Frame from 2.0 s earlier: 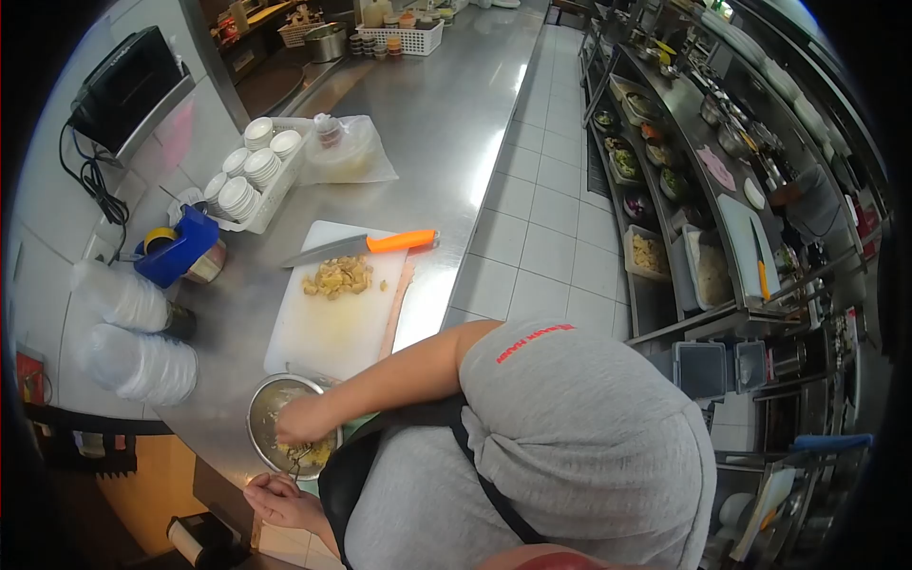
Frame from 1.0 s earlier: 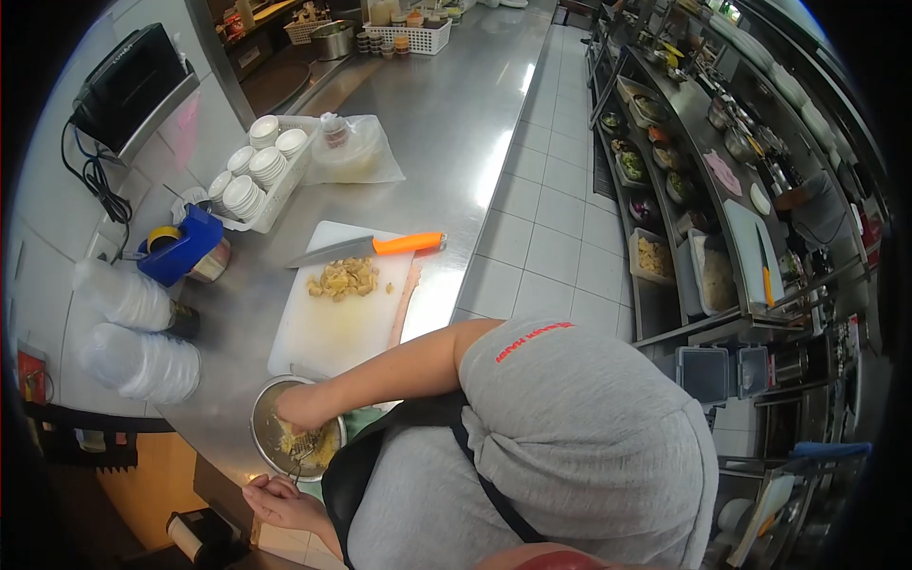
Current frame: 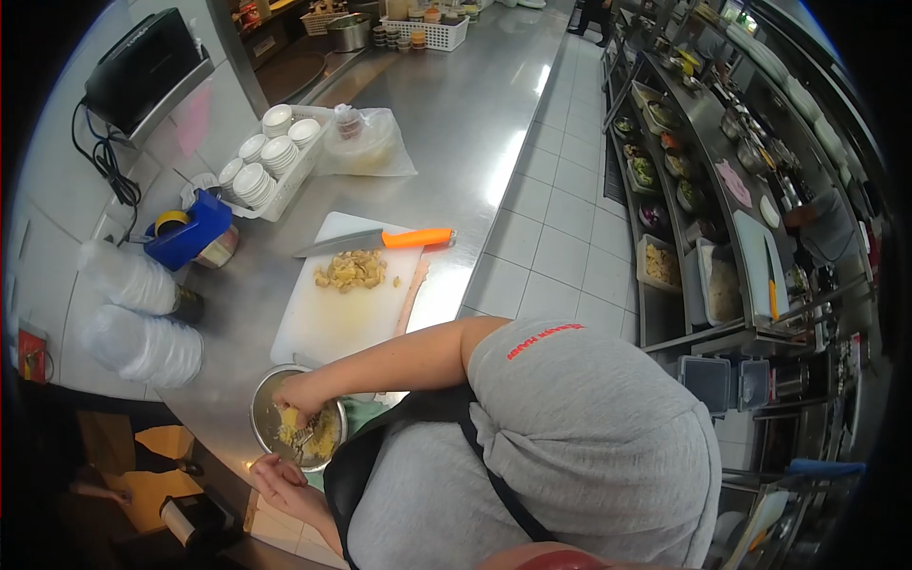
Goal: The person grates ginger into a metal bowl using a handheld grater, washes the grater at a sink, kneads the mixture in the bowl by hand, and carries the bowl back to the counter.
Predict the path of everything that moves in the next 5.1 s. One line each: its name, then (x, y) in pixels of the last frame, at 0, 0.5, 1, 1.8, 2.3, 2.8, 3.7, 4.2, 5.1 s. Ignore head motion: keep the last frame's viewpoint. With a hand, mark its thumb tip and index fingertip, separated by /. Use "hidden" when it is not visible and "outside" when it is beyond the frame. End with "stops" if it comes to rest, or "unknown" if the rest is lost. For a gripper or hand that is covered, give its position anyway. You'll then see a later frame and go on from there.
metal handheld grater: (301, 436) (295, 449) (291, 472) stops
peeled piece of ginger: (289, 416) (285, 432) (297, 444) (305, 442) (307, 432) (303, 424) hidden hidden hidden
left hand: (252, 467)/(273, 462) (254, 473)/(268, 467) (264, 495)/(277, 481) (285, 498)/(293, 486) (282, 500)/(291, 489) (279, 502)/(290, 488) (282, 501)/(294, 489) (274, 498)/(288, 487) (272, 498)/(285, 486)
right hand: (304, 428)/(288, 408) (301, 434)/(292, 428) (300, 446)/(296, 435) (309, 444)/(300, 431) (311, 435)/(301, 423) (309, 432)/(301, 419) (310, 439)/(299, 427) (312, 436)/(298, 426) (301, 439)/(301, 422)

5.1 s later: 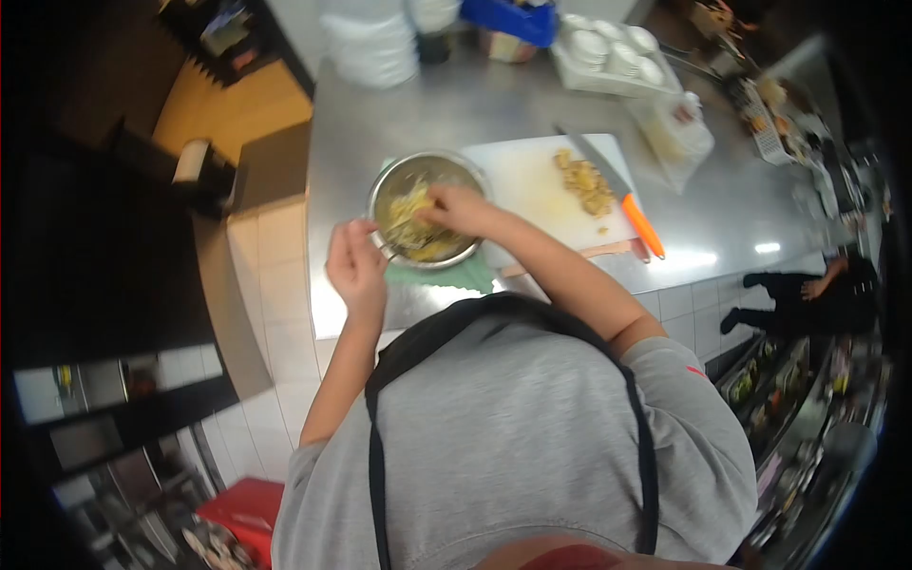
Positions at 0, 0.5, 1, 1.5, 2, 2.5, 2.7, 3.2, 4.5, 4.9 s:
metal handheld grater: (408, 235) (394, 243) (396, 233) (400, 235) (402, 240) (412, 233) (411, 229) (413, 225) (391, 243) (391, 242)
peeled piece of ginger: hidden (415, 220) (426, 212) (426, 205) (426, 213) (428, 210) (431, 207) (421, 210) hidden hidden
left hand: (353, 225)/(375, 231) (352, 235)/(373, 241) (356, 225)/(375, 233) (362, 230)/(379, 238) (367, 234)/(384, 241) (364, 231)/(382, 239) (373, 222)/(389, 232) (393, 216)/(400, 224) (362, 227)/(374, 229) (367, 232)/(377, 237)

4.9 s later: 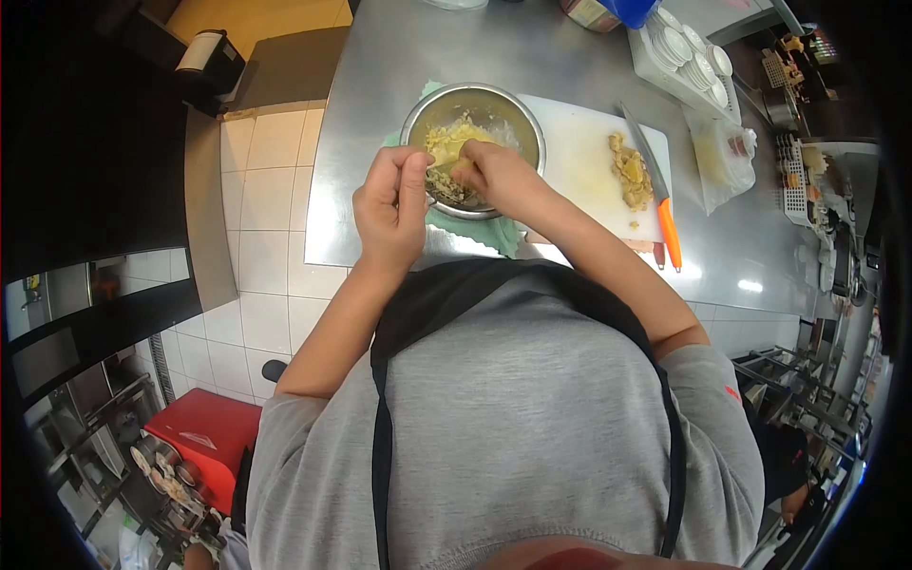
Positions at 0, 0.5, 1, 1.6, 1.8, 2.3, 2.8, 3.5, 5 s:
metal handheld grater: (445, 180) (445, 177) (446, 179) (456, 175) (453, 174) (462, 172) (470, 178) (473, 188) (479, 185)
peeled piece of ginger: hidden (466, 154) (470, 154) (476, 154) (474, 157) (481, 166) (474, 163) hidden hidden
left hand: (419, 160)/(428, 169) (418, 160)/(427, 169) (417, 164)/(426, 172) (429, 162)/(435, 171) (428, 155)/(435, 167) (426, 155)/(433, 162) (428, 155)/(435, 168) (433, 169)/(438, 184) (433, 166)/(441, 180)
right hand: (457, 170)/(472, 162) (458, 164)/(474, 157) (459, 162)/(474, 157) (478, 146)/(475, 147) (483, 154)/(472, 152) (483, 178)/(483, 151) (472, 177)/(482, 155) stops

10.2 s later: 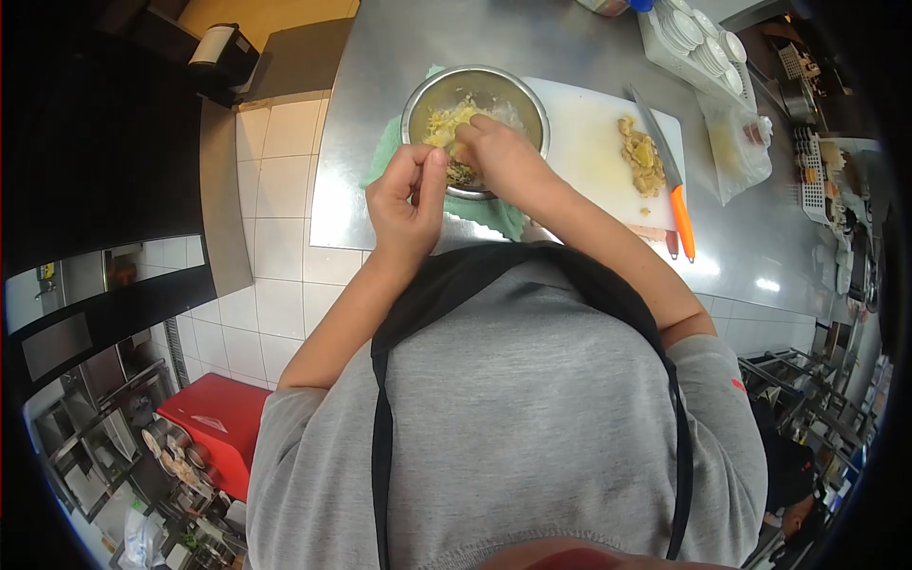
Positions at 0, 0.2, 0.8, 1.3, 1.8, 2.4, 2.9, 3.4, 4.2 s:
peeled piece of ginger: (462, 148) (462, 147) (464, 144) (465, 142) (472, 139) (472, 146) (477, 137) (472, 134) (464, 128)
right hand: (464, 149)/(469, 139) (465, 146)/(469, 137) (471, 139)/(475, 128) (464, 145)/(468, 133) (474, 130)/(477, 120) (470, 154)/(478, 135) (470, 146)/(475, 133) (459, 152)/(466, 137) (463, 142)/(469, 129)

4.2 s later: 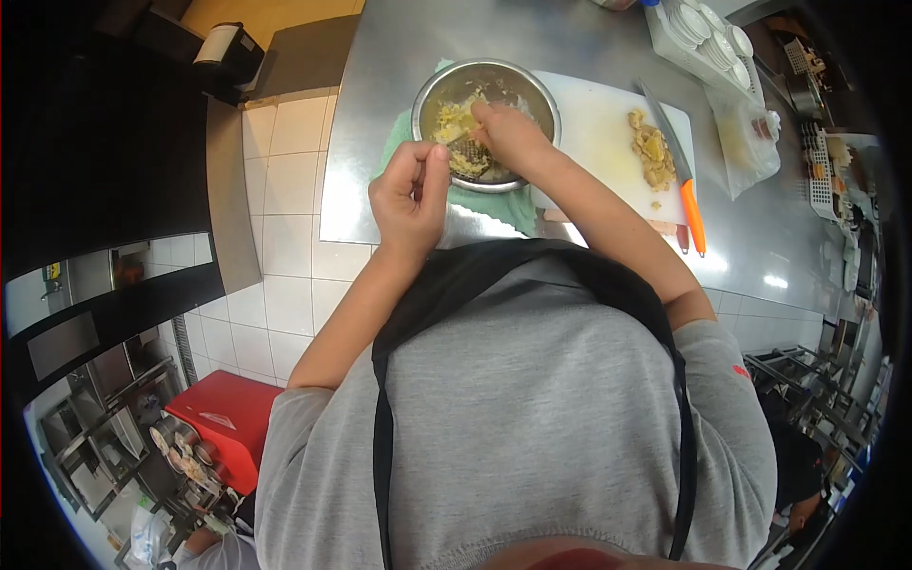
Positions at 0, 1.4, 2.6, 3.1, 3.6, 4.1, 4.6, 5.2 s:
peeled piece of ginger: (475, 121) (479, 118) hidden hidden (507, 100) (516, 85) (468, 137) hidden
right hand: (474, 135)/(479, 122) (474, 139)/(486, 130) (466, 134)/(474, 124) (468, 141)/(471, 129) (510, 90)/(506, 94) (533, 84)/(509, 74) (478, 138)/(475, 121) (466, 132)/(474, 120)

